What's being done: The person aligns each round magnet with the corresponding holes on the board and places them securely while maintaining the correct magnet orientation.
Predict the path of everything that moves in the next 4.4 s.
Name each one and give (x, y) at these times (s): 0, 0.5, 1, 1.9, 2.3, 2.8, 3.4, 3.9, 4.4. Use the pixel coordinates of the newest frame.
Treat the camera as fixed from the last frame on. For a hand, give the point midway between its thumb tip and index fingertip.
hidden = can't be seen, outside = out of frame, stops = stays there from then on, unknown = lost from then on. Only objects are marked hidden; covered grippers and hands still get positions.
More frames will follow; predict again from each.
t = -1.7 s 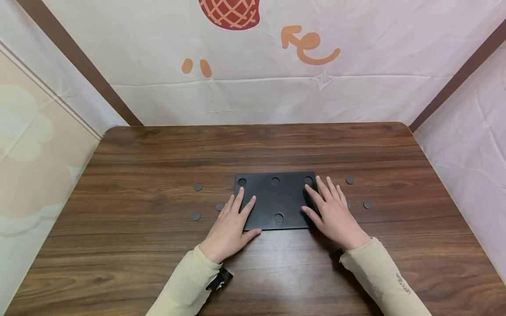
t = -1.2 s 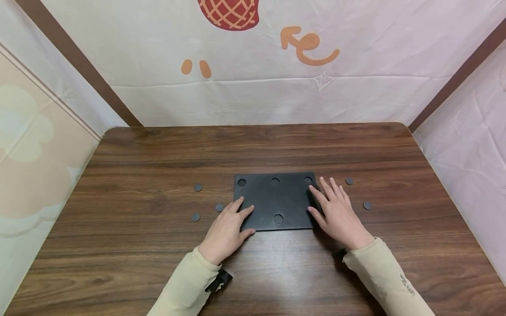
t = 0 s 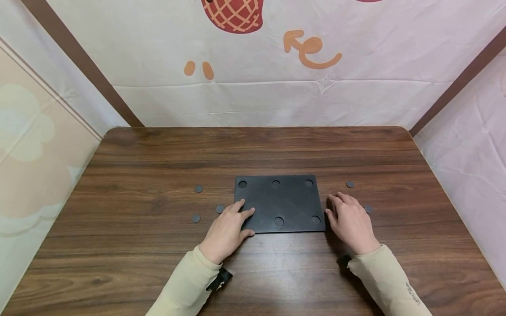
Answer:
small round dark gray magnet: hidden hidden hidden (344, 210) (344, 210) (342, 210) (337, 209) (331, 209) (326, 210)
right hand: (318, 203) (327, 206) (331, 207) (332, 211) (332, 210) (330, 210) (327, 210) (318, 209) (313, 211)

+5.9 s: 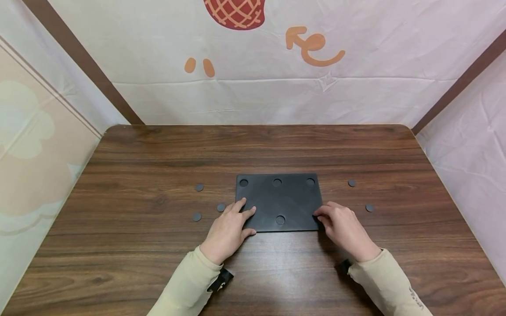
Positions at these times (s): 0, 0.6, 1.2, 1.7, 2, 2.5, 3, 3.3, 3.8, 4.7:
right hand: (307, 217) (307, 217) (308, 218) (309, 219) (309, 219) (310, 218) (318, 214) (321, 213) (327, 210) (338, 209)

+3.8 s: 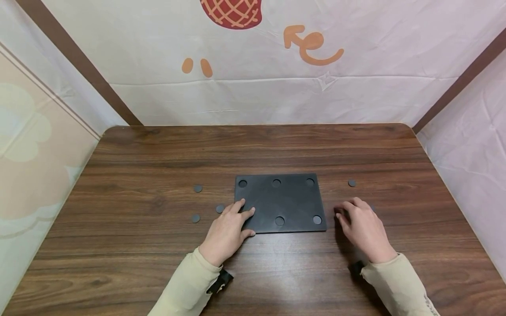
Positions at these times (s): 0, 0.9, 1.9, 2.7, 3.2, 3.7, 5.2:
right hand: (327, 211) (338, 210) (346, 208) (351, 208) (353, 208) (353, 208) (345, 206)

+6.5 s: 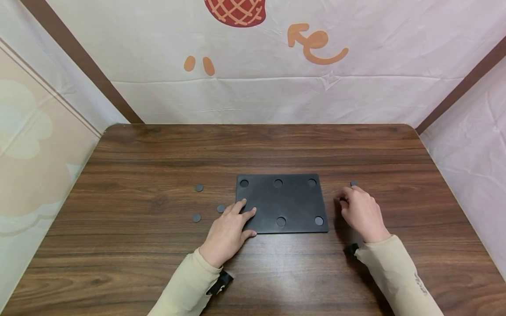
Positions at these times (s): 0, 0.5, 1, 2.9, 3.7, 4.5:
small round dark gray magnet: (341, 199) (334, 194) (328, 189) (313, 181) stops
right hand: (331, 198) (324, 194) (317, 189) (303, 181) (302, 182) (302, 186)

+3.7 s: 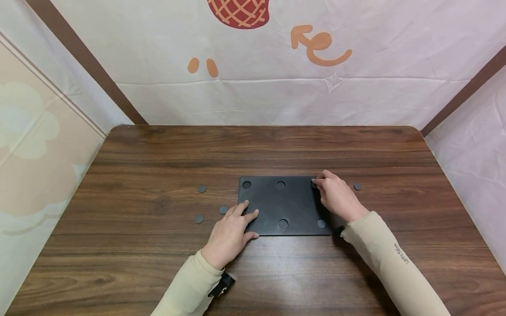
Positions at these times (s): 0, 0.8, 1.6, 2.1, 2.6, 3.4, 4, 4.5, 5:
right hand: (305, 183) (305, 188) (304, 191) (305, 188) (314, 187) (331, 188) (340, 188) (344, 192) (342, 187)

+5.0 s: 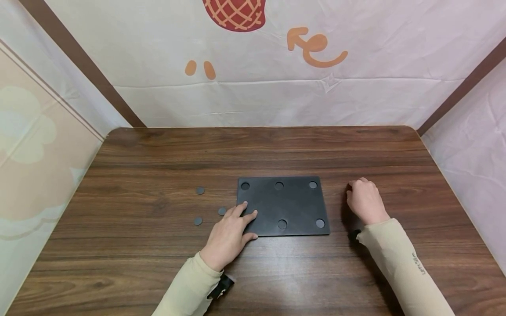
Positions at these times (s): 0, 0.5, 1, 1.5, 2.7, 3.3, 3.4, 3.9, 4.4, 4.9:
small round dark gray magnet: hidden hidden hidden hidden hidden hidden hidden (348, 187) (342, 186) (335, 186)
right hand: (340, 187) (340, 187) (343, 186) (343, 186) (348, 191) (347, 187) (345, 186) (338, 186) (329, 188) (322, 186)

